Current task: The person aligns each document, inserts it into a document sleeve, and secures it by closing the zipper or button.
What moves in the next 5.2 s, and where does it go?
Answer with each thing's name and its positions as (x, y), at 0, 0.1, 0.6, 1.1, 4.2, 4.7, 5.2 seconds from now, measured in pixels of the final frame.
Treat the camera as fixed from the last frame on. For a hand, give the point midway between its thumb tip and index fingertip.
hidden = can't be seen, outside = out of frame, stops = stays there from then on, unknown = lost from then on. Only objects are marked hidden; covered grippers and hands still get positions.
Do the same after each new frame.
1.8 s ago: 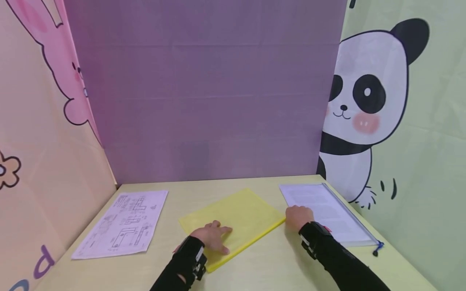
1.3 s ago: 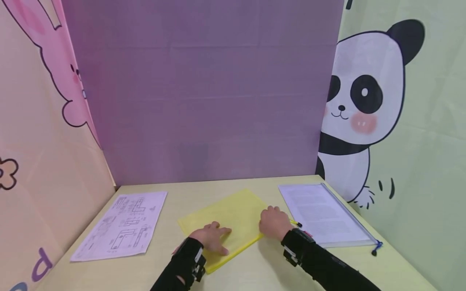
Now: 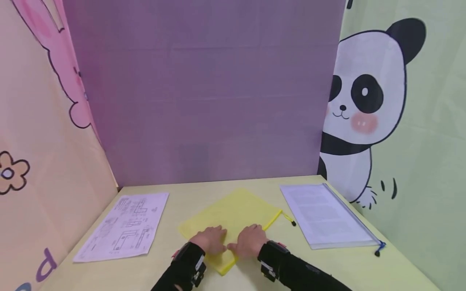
white sheet with technical drawings: (127, 225) (127, 225) (127, 225) (127, 225) hidden (146, 222) (157, 202)
left hand: (227, 240) (227, 240) (213, 231) (164, 222) unknown

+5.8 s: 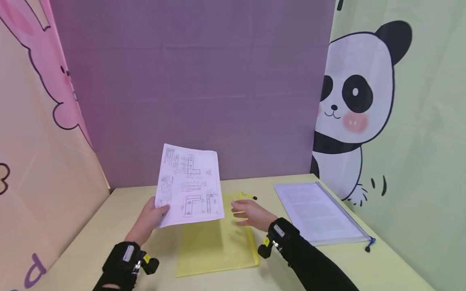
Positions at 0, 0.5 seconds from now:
white sheet with technical drawings: (189, 185) (217, 185)
left hand: (168, 201) (196, 201)

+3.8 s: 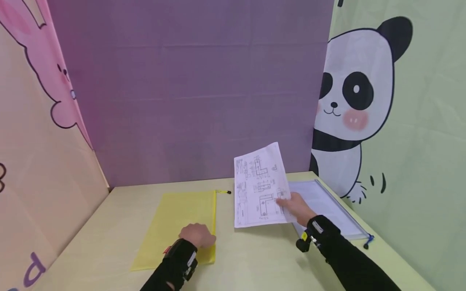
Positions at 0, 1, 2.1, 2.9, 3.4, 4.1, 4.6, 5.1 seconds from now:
white sheet with technical drawings: (261, 187) (247, 188) (239, 210) (237, 216) (232, 216) (227, 217) (228, 217) (223, 218)
right hand: (277, 198) (258, 199) (250, 218) (249, 224) (245, 223) (240, 225) (252, 226) (247, 227)

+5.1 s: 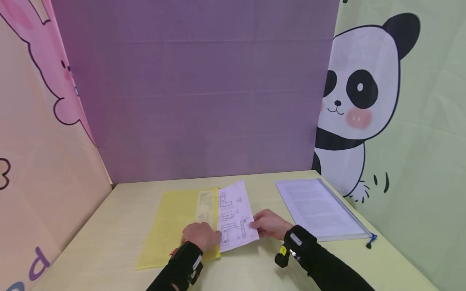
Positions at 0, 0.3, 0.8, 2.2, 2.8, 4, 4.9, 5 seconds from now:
white sheet with technical drawings: (225, 217) (221, 217) (218, 219) (205, 218) (206, 220) (198, 222) stops
right hand: (249, 226) (245, 228) (245, 230) (234, 232) (235, 233) (226, 235) stops

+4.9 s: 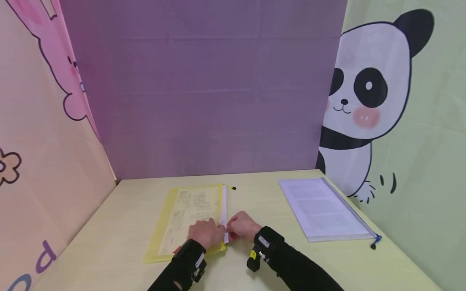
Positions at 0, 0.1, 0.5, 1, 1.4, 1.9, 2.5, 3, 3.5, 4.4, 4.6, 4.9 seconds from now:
yellow zippered document sleeve: (191, 221) (191, 221) (193, 220) (193, 220) (194, 220) (194, 219) (197, 218) (208, 218) (219, 220) stops
white sheet with technical drawings: (198, 217) (199, 217) (199, 218) (196, 218) (197, 218) (195, 218) (198, 217) (209, 217) (220, 218) (223, 217) stops
left hand: (217, 226) (217, 226) (219, 226) (221, 225) (223, 227) (223, 223) (224, 228) (228, 236) (224, 242) stops
right hand: (227, 230) (229, 231) (228, 229) (224, 229) (225, 231) (224, 230) (232, 227) (259, 214) (272, 211) (282, 212) (281, 214) (280, 216)

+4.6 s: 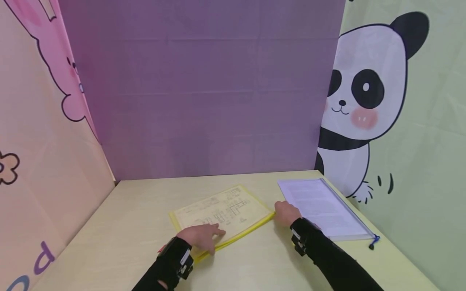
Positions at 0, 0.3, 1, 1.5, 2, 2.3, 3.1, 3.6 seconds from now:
left hand: (221, 244) (224, 244) (214, 235) stops
right hand: (279, 215) (278, 217) (279, 219) (273, 221) (272, 222) (270, 223) (265, 228) (259, 232)

